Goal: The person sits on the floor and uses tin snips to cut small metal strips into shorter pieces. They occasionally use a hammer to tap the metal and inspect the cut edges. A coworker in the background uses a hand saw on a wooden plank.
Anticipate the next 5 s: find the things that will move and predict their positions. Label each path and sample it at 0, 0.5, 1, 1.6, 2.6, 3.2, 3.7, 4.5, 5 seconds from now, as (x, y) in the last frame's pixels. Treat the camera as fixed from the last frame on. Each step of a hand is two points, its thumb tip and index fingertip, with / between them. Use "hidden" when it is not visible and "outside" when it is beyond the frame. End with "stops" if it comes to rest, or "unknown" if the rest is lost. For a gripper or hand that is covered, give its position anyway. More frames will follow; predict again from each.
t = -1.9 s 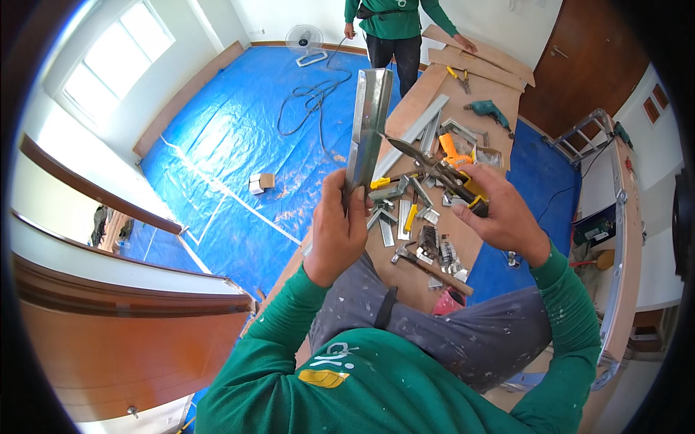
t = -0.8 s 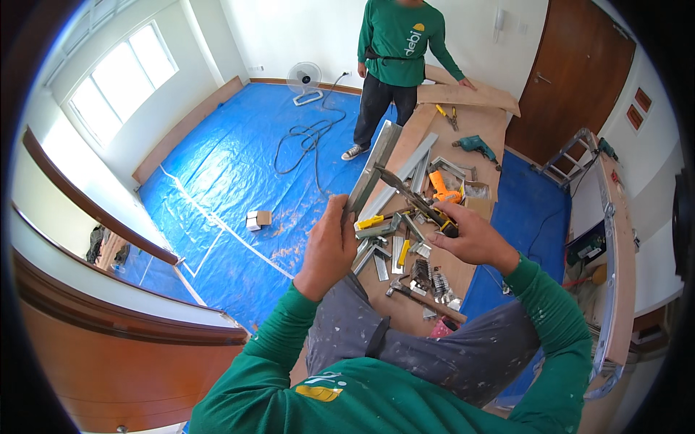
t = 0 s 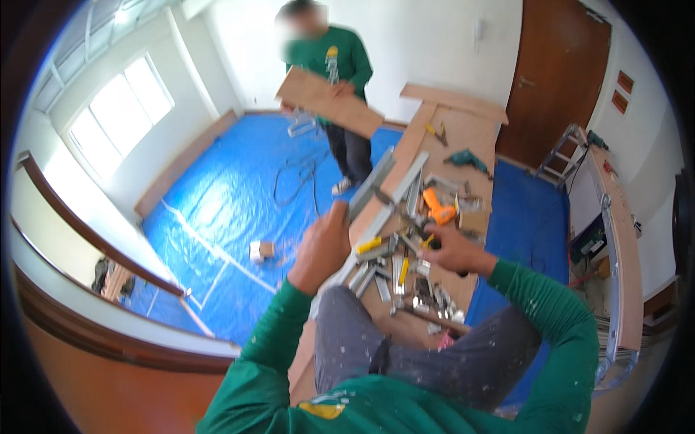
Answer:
short galvanized metal angle strip: (363, 195) (359, 195) (349, 206) (345, 268) (350, 269) (363, 261) (357, 250) (359, 273) (376, 281)
yellow and black tin snips: (410, 222) (409, 220) (434, 252) (446, 283) (450, 275) (443, 268) (443, 268) (443, 268) (451, 270)
left hand: (344, 221)/(343, 212) (345, 218)/(343, 207) (351, 226)/(351, 223) (354, 288)/(345, 283) (357, 287)/(349, 280) (366, 287)/(353, 272) (355, 275)/(345, 258) (359, 283)/(361, 282) (367, 280)/(370, 283)
right hand: (417, 253)/(421, 233) (413, 254)/(418, 235) (456, 276)/(448, 256) (448, 299)/(461, 281) (450, 288)/(463, 264) (412, 221)/(406, 197) (368, 232)/(371, 221) (414, 204)/(409, 185) (452, 281)/(457, 266)

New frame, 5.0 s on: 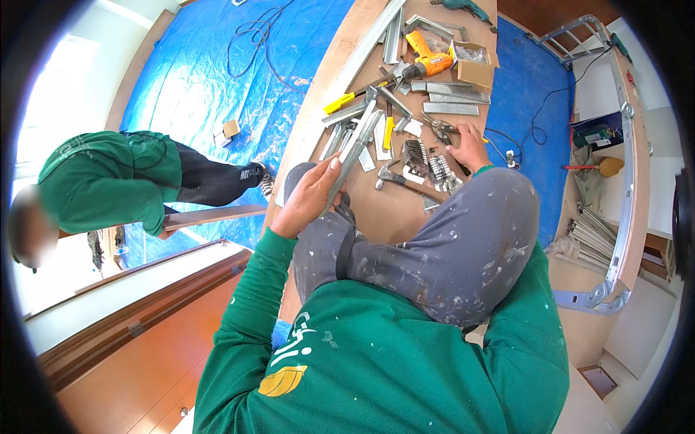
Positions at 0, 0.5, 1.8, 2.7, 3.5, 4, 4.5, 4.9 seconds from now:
short galvanized metal angle strip: (351, 158) (342, 148) (303, 194) (319, 202) (338, 226) (324, 222) (321, 214) (322, 212)
yellow and black tin snips: (448, 131) (452, 138) (421, 118) (431, 134) (436, 168) (404, 159) stops
left hand: (338, 162)/(345, 160) (322, 144)/(344, 160) (284, 181)/(312, 175) (316, 206)/(331, 184) (321, 235)/(338, 213) (316, 226)/(329, 210) (314, 220)/(327, 203) (315, 218)/(327, 201)
right hand: (451, 145)/(456, 127) (461, 157)/(464, 138) (491, 99)/(435, 78) (493, 127)/(448, 96) (493, 160)/(444, 133) (471, 140)/(408, 118) unknown

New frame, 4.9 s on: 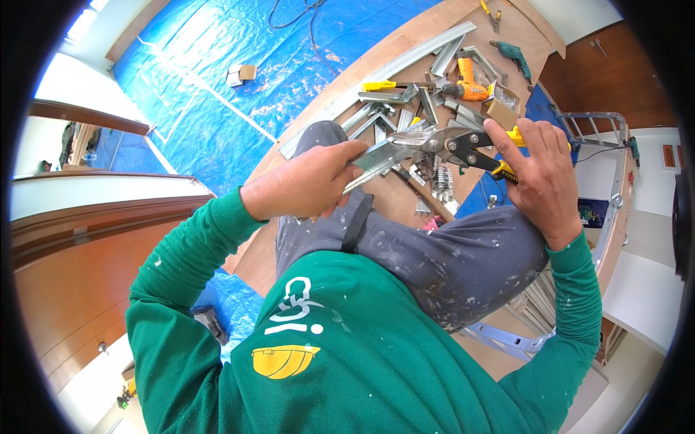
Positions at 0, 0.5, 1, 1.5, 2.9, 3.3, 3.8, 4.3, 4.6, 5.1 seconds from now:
short galvanized metal angle strip: (359, 169) (359, 170) (359, 174) (363, 203) (356, 68) (364, 66) (369, 61) (377, 84) (386, 87) (384, 97)
yellow and black tin snips: (467, 146) (469, 150) (468, 154) (463, 175) (435, 136) (432, 135) (428, 141) (418, 174) (420, 174) (409, 179)
left hand: (354, 171)/(365, 161) (355, 172)/(367, 163) (355, 176)/(368, 166) (355, 204)/(371, 186) (349, 115)/(336, 67) (358, 110)/(344, 60) (362, 94)/(374, 71) (409, 113)/(401, 95) (430, 126)/(393, 94) (425, 132)/(388, 105)
right hand: (520, 161)/(490, 120) (519, 168)/(492, 123) (522, 165)/(490, 128) (514, 184)/(483, 150) (456, 185)/(465, 124) (448, 186)/(462, 131) (434, 195)/(452, 144) (417, 221)/(430, 174) (415, 222)/(435, 174) (401, 232)/(416, 180)

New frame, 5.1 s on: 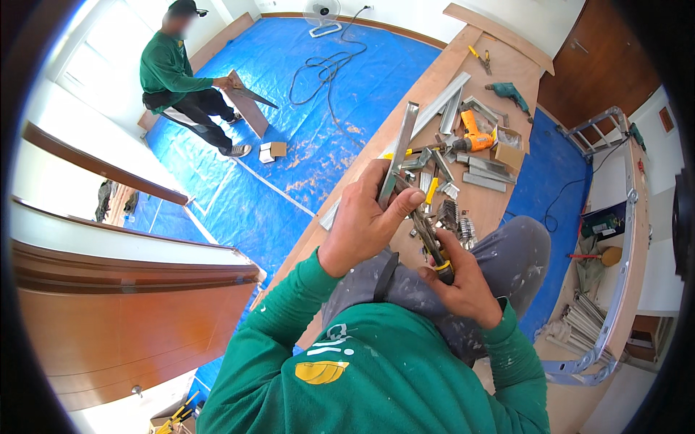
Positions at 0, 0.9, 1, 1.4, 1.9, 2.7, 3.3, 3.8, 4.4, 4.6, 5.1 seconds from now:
short galvanized metal angle strip: (393, 171) (392, 180) (393, 181) (381, 183) (363, 184) (364, 182) (365, 177) (374, 172) (368, 176) (376, 172) (400, 167)
yellow and black tin snips: (425, 230) (406, 243) (405, 244) (404, 237) (419, 231) (417, 225) (416, 223) (417, 216) (532, 142) (515, 156) (496, 164)
left hand: (424, 192)/(399, 176) (413, 197)/(403, 194) (412, 196)/(403, 195) (394, 188)/(403, 184) (377, 188)/(380, 197) (368, 193)/(363, 185) (353, 198)/(354, 183) (368, 181)/(366, 174) (381, 181)/(392, 186) (392, 176)/(401, 181) (418, 171)/(421, 173)
right hand: (423, 272)/(430, 230) (393, 292)/(397, 248) (391, 293)/(396, 248) (391, 289)/(399, 240) (424, 278)/(436, 227) (428, 264)/(435, 220) (426, 265)/(430, 227) (422, 260)/(429, 227) (525, 182)/(531, 148) (516, 198)/(520, 160) (507, 207)/(510, 157)

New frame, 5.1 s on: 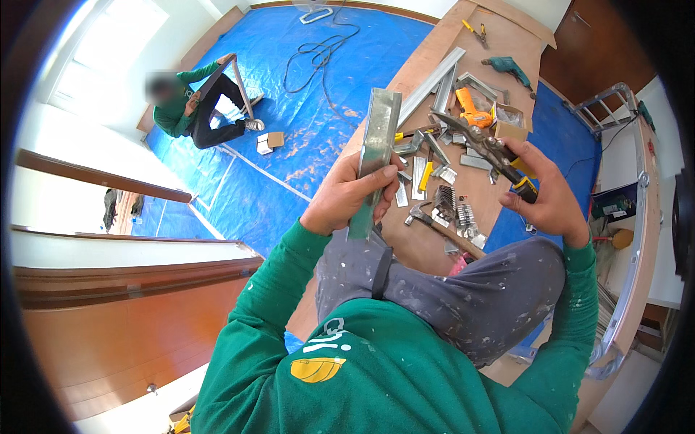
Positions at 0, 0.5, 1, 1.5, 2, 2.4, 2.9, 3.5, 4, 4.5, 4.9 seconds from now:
short galvanized metal angle strip: (374, 163) (382, 141) (391, 145) (404, 145) (404, 149) (403, 147) (403, 143) stops
yellow and black tin snips: (488, 152) (464, 168) (462, 181) (456, 183) (449, 185) (447, 184) (444, 184) (441, 182) (433, 179) (435, 176) (440, 173)
left hand: (393, 166)/(400, 167) (399, 144)/(394, 143) (403, 151)/(392, 145) (407, 157)/(395, 151) (406, 159)/(393, 156) (402, 161)/(390, 157) (396, 162)/(387, 154) (390, 170)/(385, 162) (389, 168)/(387, 161) (391, 167)/(388, 156) (400, 161)/(393, 158)
right hand: (502, 202)/(504, 142) (493, 210)/(493, 148) (491, 216)/(488, 162) (484, 219)/(485, 173) (481, 220)/(481, 177) (478, 220)/(480, 178) (478, 217)/(480, 175) (473, 218)/(479, 191) (471, 215)/(475, 184) stops

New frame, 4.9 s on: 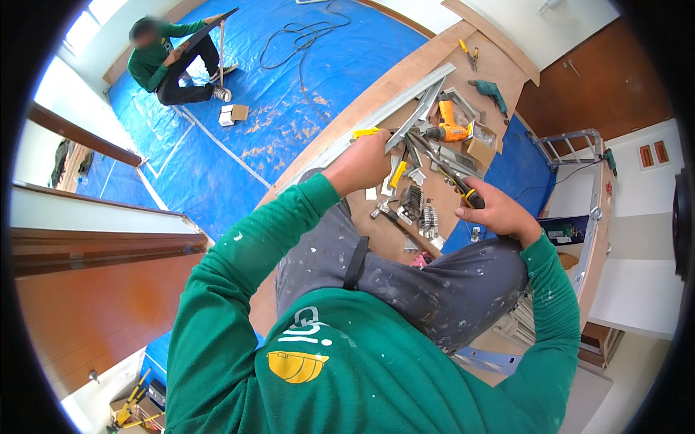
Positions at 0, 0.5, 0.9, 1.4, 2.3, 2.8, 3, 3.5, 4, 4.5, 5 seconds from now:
short galvanized metal angle strip: (400, 135) (360, 181) (363, 207) (392, 160) (442, 105) (444, 103) (441, 110) (452, 92) (445, 98) (387, 149) (360, 178)
yellow and black tin snips: (450, 171) (437, 211) (393, 226) (398, 223) stops
left hand: (395, 154)/(387, 150) (373, 180)/(376, 185) (374, 211)/(376, 202) (385, 178)/(387, 174) (438, 118)/(418, 119) (446, 112)/(428, 111) (443, 118)/(425, 118) (455, 98)/(438, 99) (447, 109)/(427, 110) (396, 145)/(394, 153) (367, 177)/(369, 174)
right hand: (457, 214)/(460, 185) (433, 226)/(445, 205) (398, 245)/(408, 214) (433, 205)/(442, 184) (466, 104)/(480, 99) (468, 101)/(484, 95) (464, 110)/(479, 101) (470, 93)/(486, 89) (465, 100)/(477, 92) (460, 148)/(460, 128) (398, 251)/(405, 223)

